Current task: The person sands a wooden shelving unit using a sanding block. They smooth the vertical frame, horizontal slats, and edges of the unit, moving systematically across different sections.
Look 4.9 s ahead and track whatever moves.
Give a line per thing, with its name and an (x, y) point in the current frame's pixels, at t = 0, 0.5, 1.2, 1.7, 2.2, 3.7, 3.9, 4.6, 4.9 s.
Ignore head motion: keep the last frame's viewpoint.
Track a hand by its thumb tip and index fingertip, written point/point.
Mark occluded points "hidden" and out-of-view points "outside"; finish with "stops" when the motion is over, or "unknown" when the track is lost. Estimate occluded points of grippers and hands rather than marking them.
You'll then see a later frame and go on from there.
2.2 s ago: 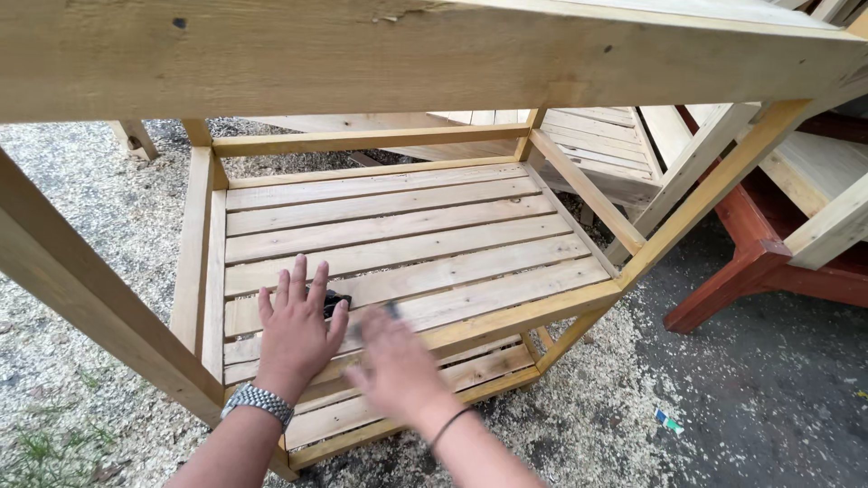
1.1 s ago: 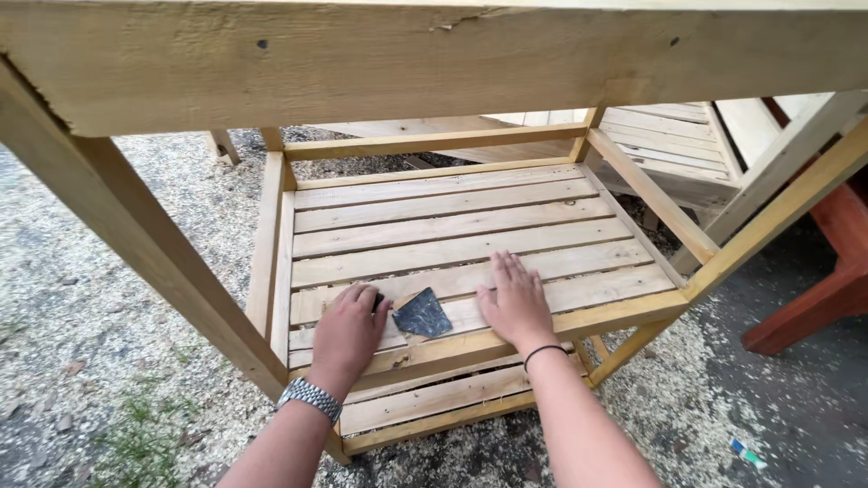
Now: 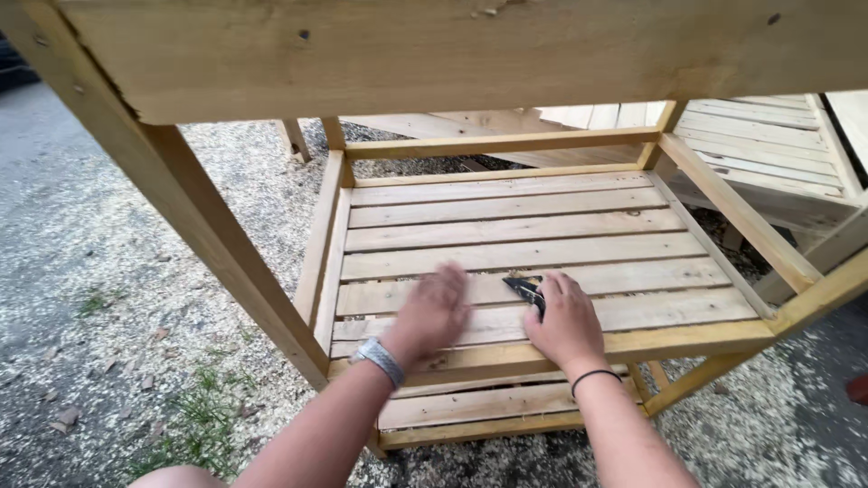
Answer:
dark sandpaper with tan backing: (529, 291) (529, 289) (525, 286) (530, 285) (497, 343) (311, 216) (296, 251) (311, 221) (317, 335)
small blue-gray sandpaper: (448, 293) (448, 278) (477, 298) (456, 346) (407, 345) (238, 183) (237, 176) (246, 174) (283, 269)
left hand: (467, 307)/(458, 278) (470, 287)/(450, 251) (491, 315)/(483, 273) (454, 350)/(444, 306) (423, 356)/(406, 315) (230, 168)/(290, 134) (256, 198)/(267, 135) (274, 189)/(265, 147) (286, 236)/(299, 211)
right hand: (534, 305)/(542, 286) (536, 307)/(545, 289) (534, 304)/(531, 280) (542, 302)/(529, 282) (487, 387)/(488, 343) (337, 206)/(293, 172) (302, 264)/(311, 206) (295, 259)/(305, 219) (297, 326)/(323, 292)

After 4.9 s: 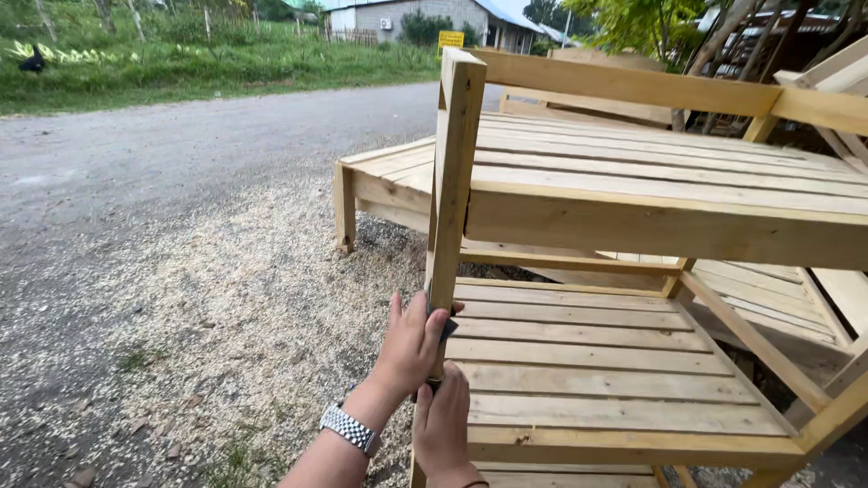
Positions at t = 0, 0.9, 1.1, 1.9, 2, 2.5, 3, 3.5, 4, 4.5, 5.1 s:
dark sandpaper with tan backing: (431, 386) (443, 298) (477, 298) (650, 295) (647, 277) (577, 222) (628, 240) (752, 248) (791, 184) (738, 205) (769, 202)
small blue-gray sandpaper: (442, 325) (419, 268) (429, 345) (510, 226) (518, 229) (537, 245) (555, 260) (522, 229) (536, 185) (496, 172) (504, 169)
left hand: (445, 303)/(444, 289) (432, 277)/(436, 274) (427, 332)/(427, 324) (525, 253)/(498, 187) (532, 252)/(502, 182) (531, 285)/(545, 214) (552, 288)/(560, 221) (517, 252)/(517, 189) (524, 191)/(540, 157) (486, 177)/(504, 154) (552, 185)/(533, 149)
right hand: (419, 376)/(436, 353) (398, 334)/(431, 303) (410, 376)/(441, 348) (674, 304)/(655, 274) (663, 290)/(656, 271) (547, 259)/(566, 218) (590, 300)/(621, 241) (684, 302)/(767, 254) (725, 242)/(803, 188) (704, 230)/(750, 203) (709, 255)/(776, 198)

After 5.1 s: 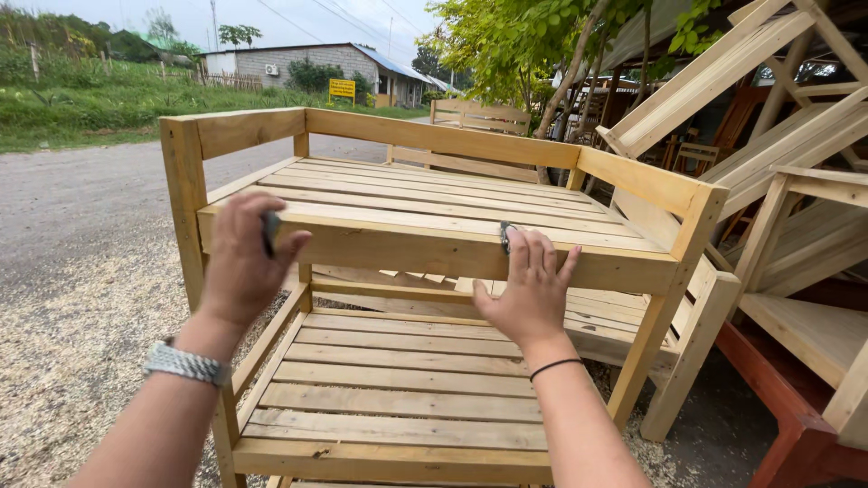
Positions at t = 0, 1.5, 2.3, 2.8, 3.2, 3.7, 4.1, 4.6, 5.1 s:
dark sandpaper with tan backing: (509, 237) (594, 247) (561, 245) (558, 245) (588, 248) (585, 249) (584, 250) (604, 250) (605, 272)
small blue-gray sandpaper: (271, 230) (476, 253) (475, 251) (475, 250) (472, 250) (505, 235) (515, 250) (488, 260) (488, 263)
left hand: (324, 241)/(298, 210) (489, 261)/(471, 235) (485, 256)/(468, 233) (484, 255)/(468, 232) (494, 266)/(469, 240) (517, 235)/(498, 244) (525, 250)/(518, 250) (500, 266)/(496, 223) (490, 291)/(486, 241)
right hand: (479, 285)/(511, 234) (571, 261)/(573, 227) (542, 280)/(549, 246) (553, 267)/(557, 232) (596, 257)/(596, 240) (592, 260)/(593, 245) (593, 260)/(594, 246) (594, 276)/(601, 245) (593, 267)/(596, 269)

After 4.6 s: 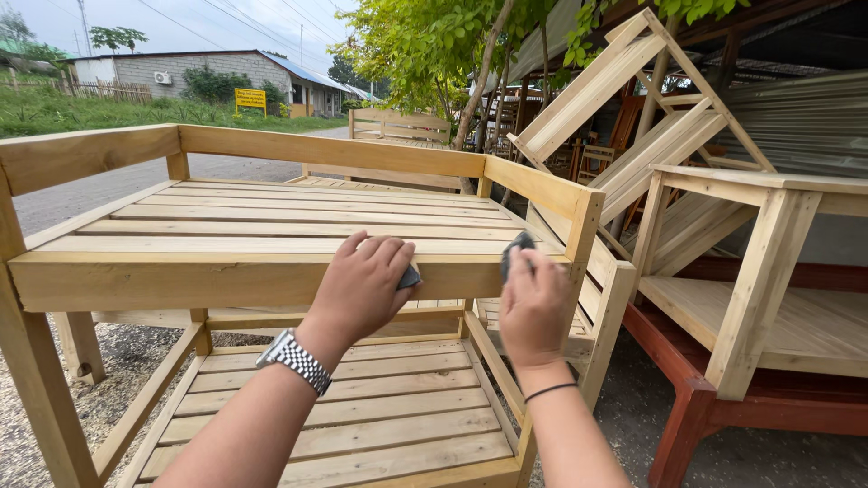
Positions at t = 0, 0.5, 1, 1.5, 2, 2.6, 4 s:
dark sandpaper with tan backing: (518, 255) (521, 275) (515, 288) (603, 234) (582, 205) (590, 249) (601, 249)
small blue-gray sandpaper: (407, 277) (408, 278) (404, 278) (408, 279) (496, 273) stops
left hand: (420, 281)/(412, 238) (413, 307)/(404, 257) (404, 304)/(403, 255) (424, 283)/(412, 256) (481, 292)/(487, 264) (481, 299)/(487, 266) (484, 292)/(487, 263)
right hand: (512, 281)/(515, 250) (510, 271)/(514, 273) (486, 271)/(489, 279) (608, 225)/(607, 233) (583, 208)/(589, 211) (593, 246)/(594, 253) (595, 251)/(586, 250)

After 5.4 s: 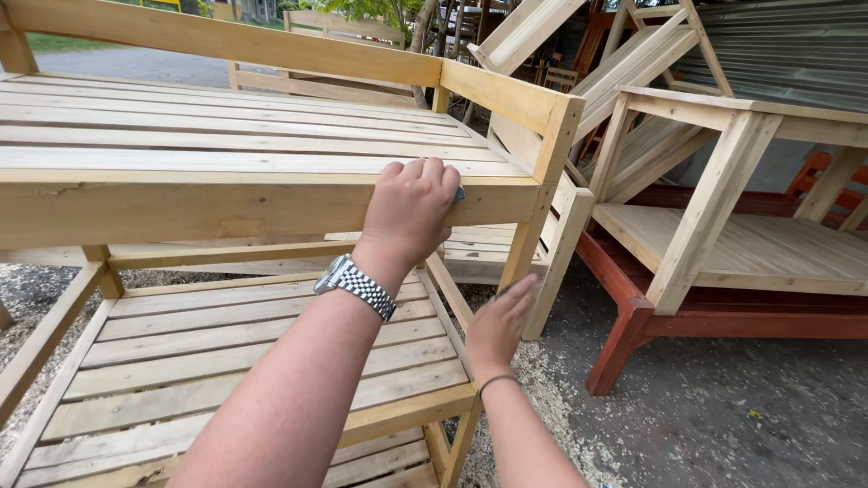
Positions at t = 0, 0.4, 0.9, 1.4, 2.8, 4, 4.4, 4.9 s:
dark sandpaper with tan backing: (507, 293) (516, 251) (509, 268) (536, 309) (510, 333) (507, 378) (497, 395) (492, 393)
small blue-gray sandpaper: (457, 194) (457, 194) (453, 196) (417, 284) (452, 339) (454, 371) (417, 370) (442, 370)
left hand: (440, 223)/(445, 185) (439, 226)/(443, 187) (444, 227)/(445, 184) (413, 277)/(424, 252) (478, 326)/(469, 322) (488, 385)/(473, 358) (437, 357)/(443, 351) (469, 385)/(462, 380)
right hand: (492, 296)/(538, 272) (492, 249)/(548, 237) (496, 263)/(545, 248) (541, 319)/(539, 299) (501, 350)/(507, 326) (514, 363)/(513, 358) (514, 376)/(524, 384) (539, 350)/(523, 334)

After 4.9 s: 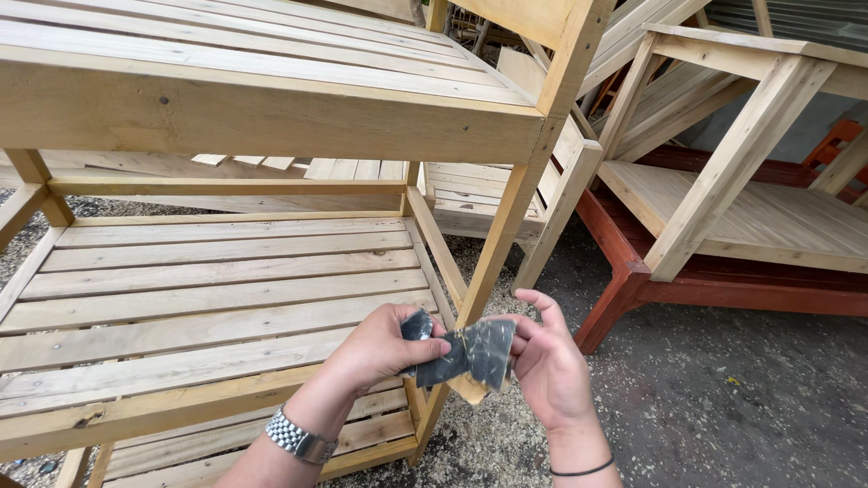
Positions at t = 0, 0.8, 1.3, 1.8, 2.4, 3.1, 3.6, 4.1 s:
dark sandpaper with tan backing: (471, 358) (483, 331) (497, 327) (534, 237) (525, 245) (548, 206) (501, 225) (486, 259)
small blue-gray sandpaper: (418, 329) (422, 344) (426, 291) (491, 206) (493, 204) (502, 177) (494, 185) (483, 213)
left hand: (446, 348)/(439, 342) (454, 352)/(450, 347) (451, 301)/(443, 302) (495, 211)/(485, 186) (496, 218)/(493, 227) (504, 193)/(501, 210) (495, 196)/(504, 211) (493, 202)/(494, 225)
right hand: (527, 316)/(512, 296) (497, 333)/(485, 329) (504, 325)/(493, 307) (521, 235)/(532, 208) (511, 262)/(519, 221) (532, 234)/(535, 192) (488, 244)/(516, 196) (481, 259)/(500, 221)

